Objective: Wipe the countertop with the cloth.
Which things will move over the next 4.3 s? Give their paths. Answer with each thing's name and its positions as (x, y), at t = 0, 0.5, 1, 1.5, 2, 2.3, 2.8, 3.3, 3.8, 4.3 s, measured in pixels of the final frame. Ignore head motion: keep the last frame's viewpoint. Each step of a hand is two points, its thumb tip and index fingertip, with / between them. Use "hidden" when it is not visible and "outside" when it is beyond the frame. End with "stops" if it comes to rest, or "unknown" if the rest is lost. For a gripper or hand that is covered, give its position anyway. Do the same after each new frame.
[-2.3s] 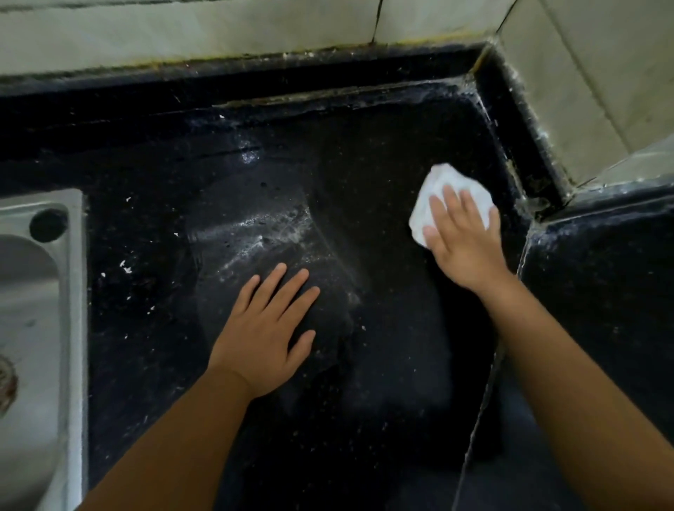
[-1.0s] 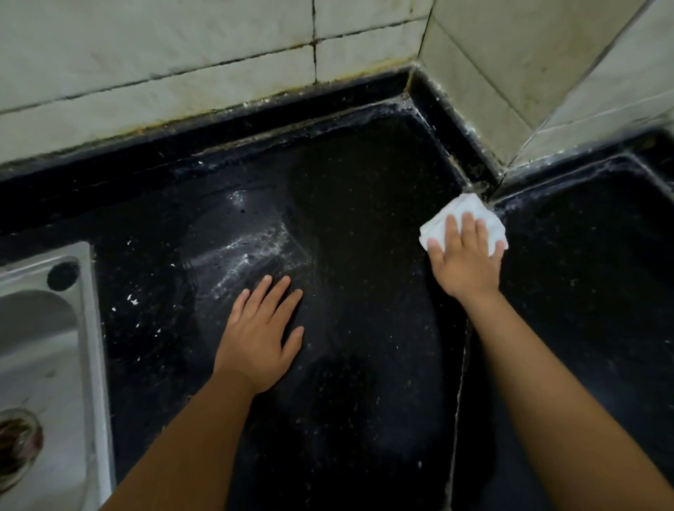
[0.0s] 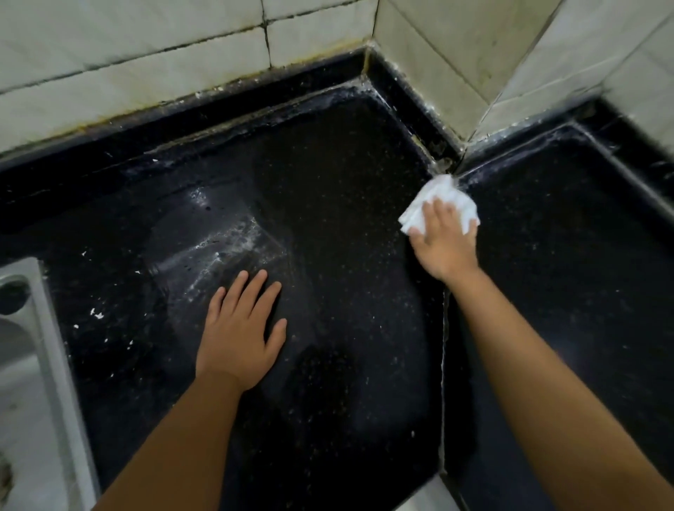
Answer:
white folded cloth: (439, 210) (448, 229) (376, 356) (370, 392) (297, 492) (297, 386) (296, 450) (265, 447) (250, 399) (291, 369)
left hand: (282, 316)/(269, 288) (283, 315)/(271, 283) (284, 322)/(274, 276) (217, 413)/(211, 362) outside/(82, 473) outside/(104, 487) outside (303, 448)/(292, 392) (299, 380)/(272, 351) (331, 384)/(320, 349)
right hand: (411, 226)/(426, 199) (416, 249)/(432, 219) (361, 391)/(361, 362) (329, 444)/(350, 362) outside/(285, 476) (259, 418)/(278, 363) (252, 508)/(274, 425) (379, 417)/(387, 362) (372, 357)/(377, 341) (370, 355)/(373, 335)

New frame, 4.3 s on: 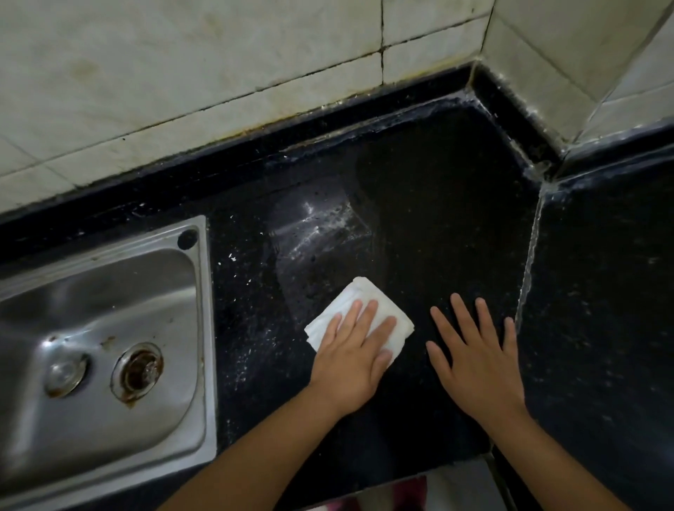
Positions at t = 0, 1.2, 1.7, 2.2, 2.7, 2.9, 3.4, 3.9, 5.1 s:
white folded cloth: (359, 323) (387, 269) (310, 209) (355, 195) (313, 205) (362, 182) (295, 195) (288, 304) (331, 440)
left hand: (391, 339)/(387, 318) (430, 266)/(424, 233) (340, 201)/(336, 177) (387, 192)/(389, 165) (344, 198)/(341, 174) (394, 178)/(396, 155) (325, 186)/(322, 164) (329, 291)/(314, 261) (371, 424)/(359, 407)
right hand: (431, 328)/(440, 320) (434, 329)/(438, 320) (414, 268)/(424, 259) (390, 235)/(402, 227) (393, 247)/(403, 237) (403, 237)/(410, 253) (392, 240)/(403, 215) (396, 244)/(405, 218) (416, 382)/(428, 372)

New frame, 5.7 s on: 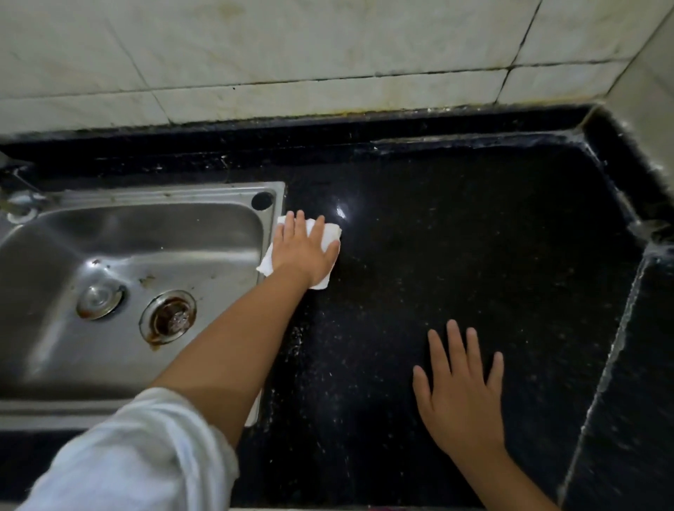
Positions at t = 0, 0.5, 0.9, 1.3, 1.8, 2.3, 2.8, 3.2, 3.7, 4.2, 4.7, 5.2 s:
white folded cloth: (300, 253) (299, 398) (318, 374) (309, 434) (335, 357) (307, 470) (105, 485) (136, 470) (287, 385) (303, 256) (325, 195) (360, 169)
left hand: (333, 239)/(318, 212) (344, 388)/(321, 352) (360, 370)/(344, 320) (348, 433)/(325, 391) (374, 351)/(353, 303) (347, 479)/(325, 423) (125, 453)/(97, 417) (171, 436)/(163, 411) (323, 389)/(325, 323) (336, 238)/(323, 211) (347, 200)/(346, 174) (383, 187)/(390, 166)
right hand: (422, 356)/(436, 366) (413, 365)/(433, 328) (418, 364)/(435, 325) (419, 364)/(436, 327) (422, 361)/(436, 326) (425, 361)/(436, 328) (348, 395)/(368, 357) (298, 434)/(331, 386) (394, 379)/(411, 343) (391, 250)/(408, 225) (389, 250)/(412, 247) (390, 238)/(415, 249)

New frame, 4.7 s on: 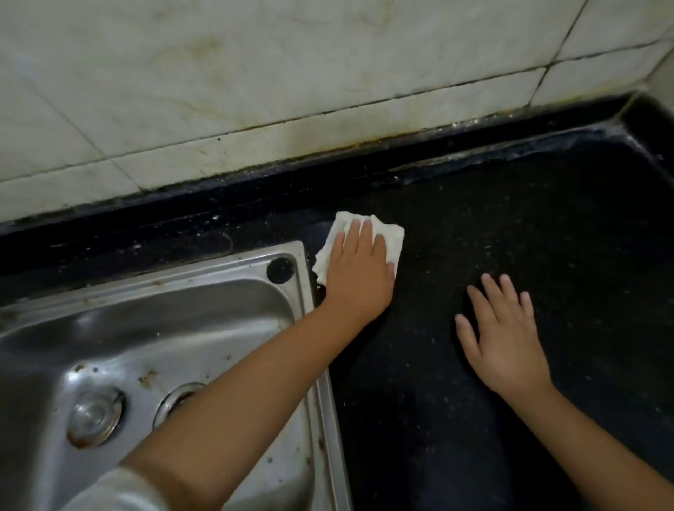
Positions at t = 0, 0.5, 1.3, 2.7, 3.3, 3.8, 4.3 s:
white folded cloth: (359, 253) (388, 208) (388, 202) (188, 252) (221, 235) (131, 263) (135, 264)
left hand: (390, 257)/(378, 222) (422, 228)/(422, 199) (420, 214)/(419, 187) (217, 246)/(204, 223) (247, 236)/(245, 211) (161, 251)/(152, 230) (163, 251)/(152, 231)
right hand: (456, 313)/(472, 296) (458, 301)/(476, 298) (460, 297)/(472, 297) (350, 307)/(366, 284) (323, 300)/(349, 277) (335, 304)/(350, 280) (334, 303)/(348, 277)

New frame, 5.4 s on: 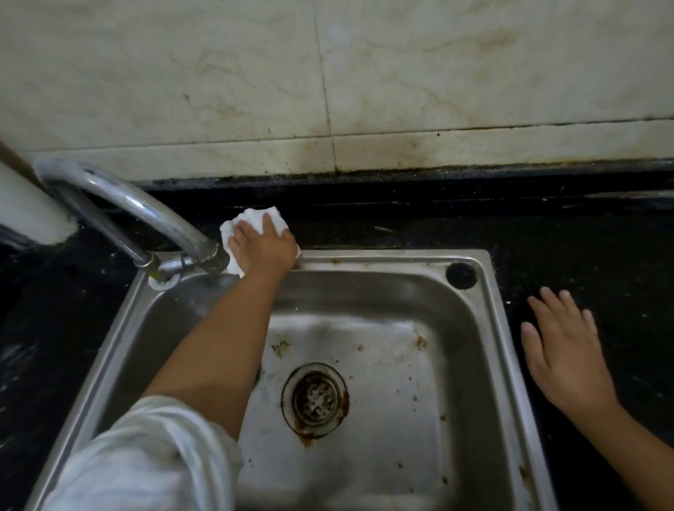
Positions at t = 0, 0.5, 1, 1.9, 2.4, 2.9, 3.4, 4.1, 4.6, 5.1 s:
white folded cloth: (258, 241) (315, 243) (353, 315) outside outside outside outside outside outside outside
left hand: (281, 230)/(261, 215) (334, 236)/(333, 221) (326, 306)/(326, 274) outside outside outside outside outside (16, 434)/(34, 386) outside
right hand: (520, 319)/(530, 298) (520, 323)/(526, 297) (538, 338)/(534, 307) outside/(615, 509) outside outside outside outside outside outside

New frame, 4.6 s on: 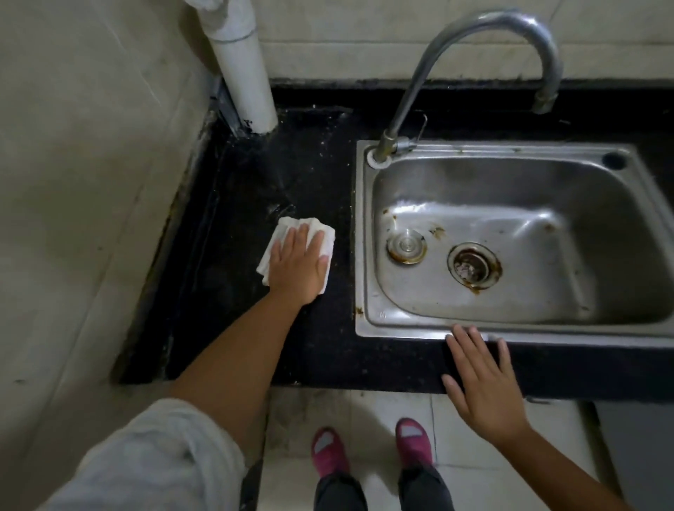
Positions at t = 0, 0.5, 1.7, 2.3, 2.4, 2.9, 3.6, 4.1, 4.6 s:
white folded cloth: (297, 255) (303, 338) (255, 224) (264, 282) (253, 262) (316, 233) (276, 271) (312, 332) (238, 361)
left hand: (323, 255)/(318, 227) (332, 356)/(329, 332) (282, 222)/(274, 198) (291, 296)/(287, 275) (283, 258)/(274, 236) (336, 229)/(341, 209) (302, 268)/(298, 239) (329, 350)/(344, 338) (264, 343)/(247, 316)
right hand: (443, 359)/(451, 332) (387, 346)/(400, 329) (392, 315)/(405, 304) (392, 316)/(406, 303) (394, 316)/(406, 301) (393, 316)/(407, 298) (392, 324)/(407, 303) (391, 325)/(405, 305) (389, 337)/(398, 298)

